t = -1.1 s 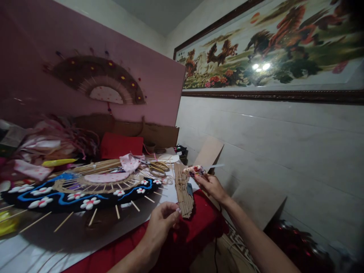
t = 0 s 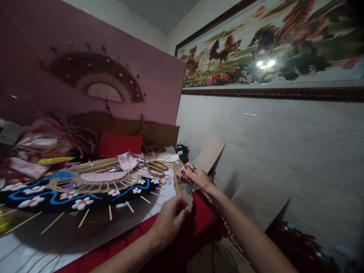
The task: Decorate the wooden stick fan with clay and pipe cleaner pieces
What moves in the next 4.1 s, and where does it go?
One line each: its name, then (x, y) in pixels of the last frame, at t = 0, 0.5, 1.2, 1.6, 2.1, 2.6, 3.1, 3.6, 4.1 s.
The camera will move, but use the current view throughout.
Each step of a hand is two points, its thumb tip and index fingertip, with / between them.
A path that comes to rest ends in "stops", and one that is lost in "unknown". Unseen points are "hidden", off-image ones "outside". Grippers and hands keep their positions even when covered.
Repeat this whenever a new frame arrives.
floral-patterned hot glue gun: (185, 171) (187, 175) (183, 182) (183, 183) (185, 176) (185, 170) (186, 170) (195, 164) (206, 184)
left hand: (187, 209)/(188, 211) (188, 209)/(193, 211) (188, 211)/(193, 212) (187, 212)/(191, 214) (187, 213)/(191, 214) (187, 213)/(190, 215) (187, 213)/(191, 214) (187, 212)/(192, 213) (172, 217)/(174, 220)
right hand: (186, 172)/(190, 182) (186, 178)/(190, 179) (190, 184)/(185, 178) (190, 184)/(184, 178) (187, 179)/(187, 177) (186, 168)/(193, 178) (186, 169)/(194, 177) (194, 164)/(195, 172) (199, 199)/(198, 201)

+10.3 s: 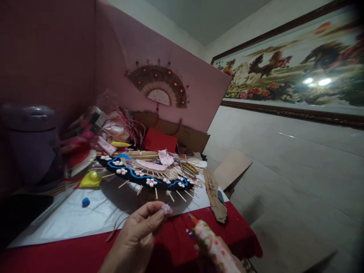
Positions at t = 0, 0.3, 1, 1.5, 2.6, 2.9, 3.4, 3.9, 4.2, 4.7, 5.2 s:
small pale pink flower ornament: (167, 210) (166, 210) (157, 208) (74, 144) (87, 154) (85, 154) (87, 154) (88, 156) stops
left hand: (168, 211)/(165, 206) (167, 212)/(163, 206) (156, 210)/(150, 202) (81, 146)/(74, 142) (90, 153)/(82, 154) (88, 152)/(80, 153) (89, 154)/(81, 153) (88, 158)/(85, 156) (88, 157)/(84, 155) (91, 156)/(85, 154) (94, 154)/(87, 153)

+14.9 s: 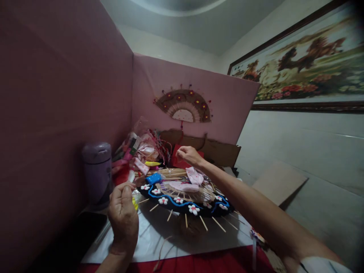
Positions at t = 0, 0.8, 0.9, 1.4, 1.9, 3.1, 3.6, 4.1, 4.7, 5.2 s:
small lump of blue clay: hidden hidden hidden (133, 225) hidden (176, 247) (175, 252) hidden hidden (151, 236)
left hand: (126, 187)/(132, 187) (145, 209)/(151, 225) (128, 194)/(135, 204) (129, 216)/(133, 218) (132, 225)/(141, 213) (174, 246)/(177, 240) (178, 251)/(176, 253) (125, 223)/(131, 221) (167, 202)/(164, 206) (191, 213)/(190, 230)
right hand: (177, 152)/(177, 158) outside outside outside outside (181, 254)/(181, 252) (182, 261)/(177, 256) outside/(169, 272) outside outside/(201, 263)

